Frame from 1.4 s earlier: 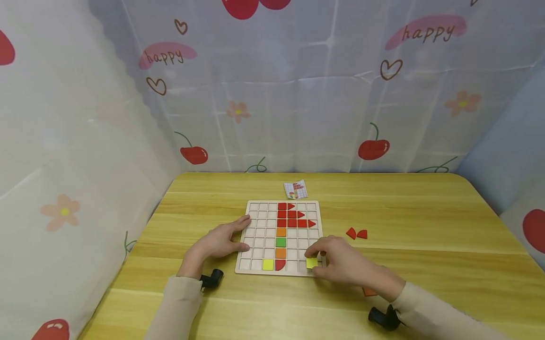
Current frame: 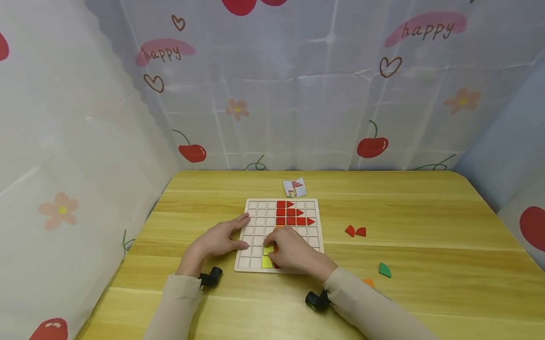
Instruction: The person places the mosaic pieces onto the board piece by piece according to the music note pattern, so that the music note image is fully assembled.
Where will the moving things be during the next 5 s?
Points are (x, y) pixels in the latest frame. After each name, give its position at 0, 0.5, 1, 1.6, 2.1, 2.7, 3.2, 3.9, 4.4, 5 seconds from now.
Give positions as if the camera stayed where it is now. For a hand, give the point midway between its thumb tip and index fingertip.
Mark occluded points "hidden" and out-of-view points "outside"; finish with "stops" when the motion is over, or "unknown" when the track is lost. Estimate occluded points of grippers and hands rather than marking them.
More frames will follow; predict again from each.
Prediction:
orange square tile: (368, 282) (368, 282) (368, 282) (368, 282) (368, 282) (368, 282) (368, 282) (368, 282) (367, 283) (351, 268)
right hand: (270, 251) (268, 251) (272, 251) (277, 248) (304, 245) (336, 234) (350, 244) (363, 279) (366, 285) (349, 271)

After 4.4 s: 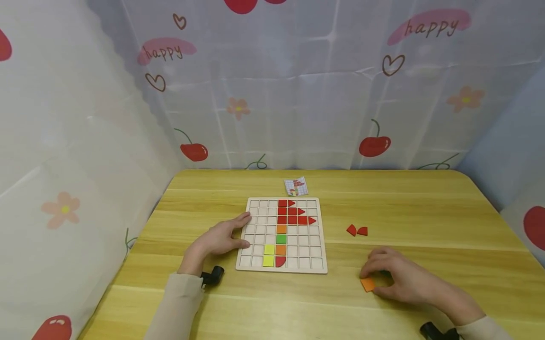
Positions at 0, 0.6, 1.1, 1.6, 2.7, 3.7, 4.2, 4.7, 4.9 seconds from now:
orange square tile: (368, 283) (352, 268) (321, 253) (292, 249) (259, 247) stops
right hand: (367, 285) (351, 271) (322, 256) (293, 250) (260, 248) (258, 250) (268, 246) (295, 246) (312, 243)

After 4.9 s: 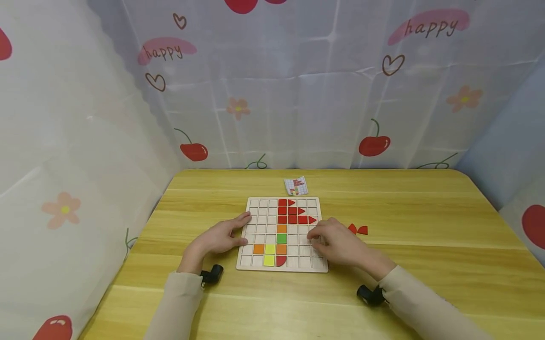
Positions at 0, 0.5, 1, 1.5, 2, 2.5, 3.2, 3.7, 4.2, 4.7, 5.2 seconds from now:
red quarter-circle tile: (363, 230) (363, 230) (363, 230) (362, 231) (364, 230) (349, 225) (300, 227) (269, 237) (261, 241) stops
right hand: (312, 243) (350, 234) (365, 230) (364, 231) (366, 230) (351, 226) (302, 229) (271, 238) (265, 240) stops

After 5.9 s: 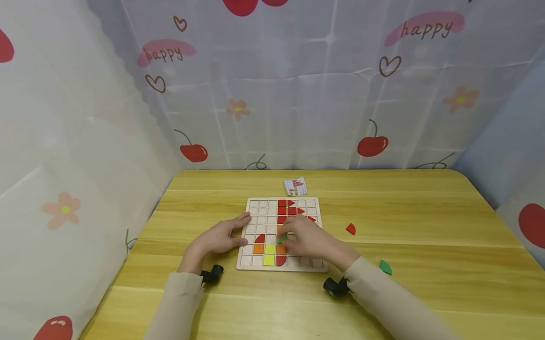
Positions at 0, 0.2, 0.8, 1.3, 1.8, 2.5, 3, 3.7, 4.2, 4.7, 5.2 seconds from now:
red quarter-circle tile: (351, 229) (351, 229) (351, 229) (351, 227) (351, 227) (351, 228) (345, 225) (305, 224) (280, 231) (269, 239) (269, 240)
right hand: (282, 242) (300, 240) (340, 231) (351, 228) (352, 229) (352, 232) (345, 226) (307, 227) (281, 234) (269, 240) (268, 238)

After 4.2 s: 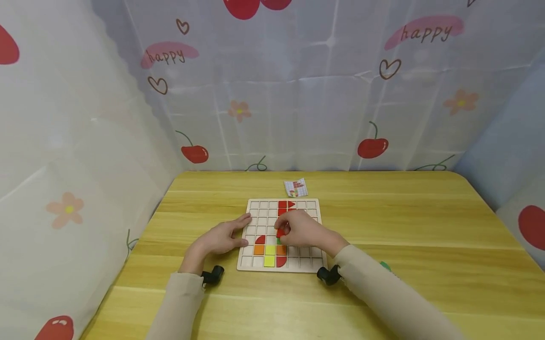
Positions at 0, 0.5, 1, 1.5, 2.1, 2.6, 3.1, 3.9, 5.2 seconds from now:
red quarter-circle tile: (280, 232) (269, 240) stops
right hand: (281, 235) (270, 241) (268, 239) (269, 238) (284, 244) (309, 247) (346, 251) (378, 268) (378, 270)

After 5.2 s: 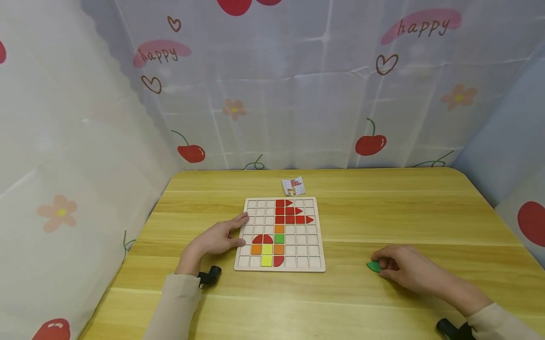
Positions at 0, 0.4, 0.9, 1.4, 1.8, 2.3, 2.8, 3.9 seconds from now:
green quarter-circle tile: (374, 266) (373, 268) (367, 268) (339, 252) (309, 246) (277, 246) (260, 255) (255, 260)
right hand: (376, 269) (376, 272) (370, 271) (344, 254) (313, 249) (283, 249) (265, 257) (261, 263)

